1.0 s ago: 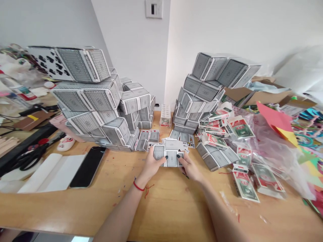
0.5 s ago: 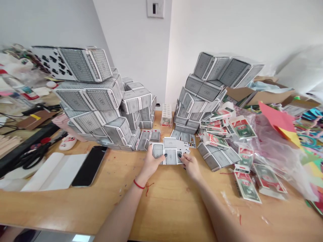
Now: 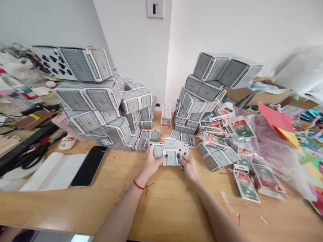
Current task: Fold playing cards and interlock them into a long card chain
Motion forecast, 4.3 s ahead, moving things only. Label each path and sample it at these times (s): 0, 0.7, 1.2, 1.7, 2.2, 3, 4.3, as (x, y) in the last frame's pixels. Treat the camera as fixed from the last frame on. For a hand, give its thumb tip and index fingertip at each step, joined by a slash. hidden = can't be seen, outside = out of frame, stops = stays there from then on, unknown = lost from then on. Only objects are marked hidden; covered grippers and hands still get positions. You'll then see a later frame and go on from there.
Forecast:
interlocked folded card chain: (169, 155) (168, 149) (173, 155) (168, 160) (168, 161) (169, 164) (168, 145)
left hand: (164, 157)/(160, 146) (163, 155)/(159, 145) (160, 158)/(161, 141) (165, 155)/(163, 149) (165, 154)/(164, 149) (168, 158)/(168, 154) (166, 154)/(165, 148)
right hand: (177, 157)/(182, 165) (183, 150)/(181, 156) (183, 153)/(180, 147) (175, 158)/(171, 154) (177, 153)/(173, 155) (177, 154)/(180, 164) (171, 160)/(167, 157)

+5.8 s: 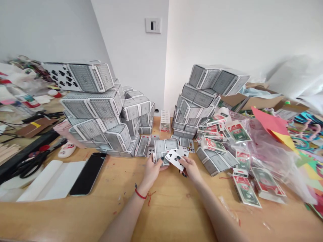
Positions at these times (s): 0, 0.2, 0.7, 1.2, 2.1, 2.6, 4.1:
right hand: (178, 158)/(177, 164) (178, 159)/(177, 164) (178, 159)/(176, 163) (177, 159)/(177, 163) (177, 159)/(177, 164) (178, 159)/(177, 164) (183, 155)/(180, 157)

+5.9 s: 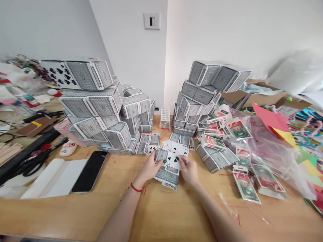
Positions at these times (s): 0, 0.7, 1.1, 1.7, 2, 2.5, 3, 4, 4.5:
interlocked folded card chain: (167, 169) (169, 171) (167, 170) (170, 175) (168, 172) (169, 174) (170, 178) stops
left hand: (164, 160)/(163, 154) (166, 164)/(165, 156) (164, 161)/(163, 155) (167, 164)/(167, 157) (166, 162)/(166, 156) (167, 164)/(167, 156) (169, 163)/(170, 161) (169, 163)/(170, 159) (173, 169)/(171, 159)
right hand: (179, 158)/(175, 161) (176, 159)/(173, 163) (176, 161)/(178, 168) (173, 162)/(177, 169) (174, 162)/(177, 169) (173, 164)/(178, 172) (170, 167)/(176, 173) (172, 161)/(175, 166) (172, 163)/(176, 165)

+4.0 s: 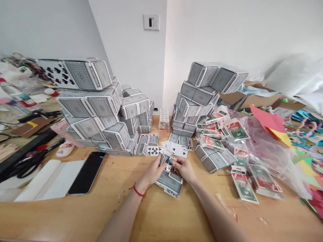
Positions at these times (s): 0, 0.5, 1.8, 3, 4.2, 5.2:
interlocked folded card chain: (170, 177) (171, 179) (161, 155) hidden (149, 140) (149, 140)
left hand: (168, 164)/(168, 160) (172, 170)/(170, 160) (158, 156)/(155, 147) unknown
right hand: (170, 162)/(174, 167) (171, 163)/(175, 166) (173, 161)/(172, 156) (176, 159)/(172, 159) stops

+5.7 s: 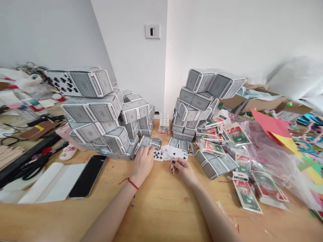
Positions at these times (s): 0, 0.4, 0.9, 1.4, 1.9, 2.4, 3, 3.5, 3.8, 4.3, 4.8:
ten of clubs playing card: (158, 155) (160, 155) (155, 154) (159, 152) (164, 150) (164, 151) (165, 152) (162, 158) (161, 155) (163, 155) (164, 156)
low clubs playing card: (179, 154) (179, 154) (177, 153) (176, 157) (177, 152) (169, 153) (170, 158) (168, 162) (168, 160) (168, 163) (168, 159)
left hand: (152, 155)/(155, 148) (164, 161)/(163, 156) (163, 158)/(164, 155) (154, 150)/(155, 149) (161, 152)/(158, 151) (163, 153)/(162, 153) (163, 157)/(166, 150) (161, 153)/(164, 150) (163, 153)/(164, 153) (166, 157)/(163, 163) (163, 155)/(164, 160)
right hand: (174, 162)/(172, 163) (181, 159)/(181, 155) (180, 161)/(177, 158) (185, 158)/(184, 156) (182, 156)/(183, 156) (172, 153)/(172, 154) (175, 156)/(175, 157) (172, 157)/(173, 155) (172, 158)/(173, 152) (173, 156)/(178, 161) (173, 157)/(173, 156)

